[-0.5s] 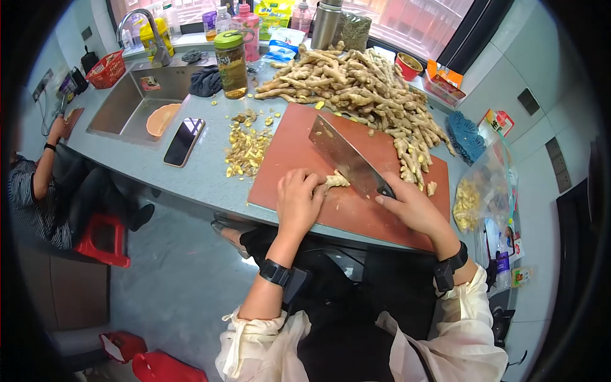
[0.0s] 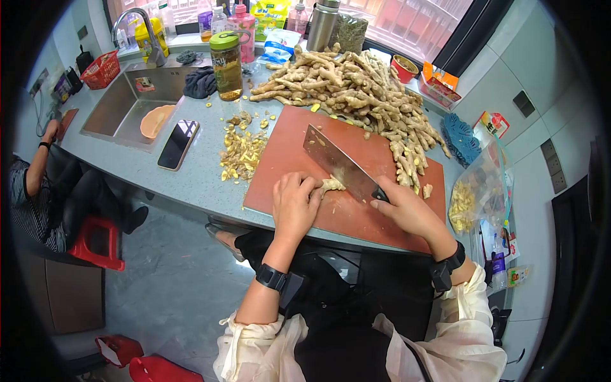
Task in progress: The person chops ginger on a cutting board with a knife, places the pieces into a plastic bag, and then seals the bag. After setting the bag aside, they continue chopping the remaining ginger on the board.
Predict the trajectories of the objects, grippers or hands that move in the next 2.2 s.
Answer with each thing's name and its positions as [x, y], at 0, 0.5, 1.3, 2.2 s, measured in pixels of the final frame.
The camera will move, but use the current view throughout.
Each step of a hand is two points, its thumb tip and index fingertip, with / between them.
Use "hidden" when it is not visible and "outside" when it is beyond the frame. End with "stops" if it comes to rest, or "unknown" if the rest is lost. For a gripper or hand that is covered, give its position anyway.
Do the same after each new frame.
steel cleaver with black handle: [342, 166] [341, 167] [331, 154] [338, 163]
right hand: [375, 205]/[374, 187] [374, 205]/[375, 189] [358, 193]/[363, 182] [368, 203]/[371, 187]

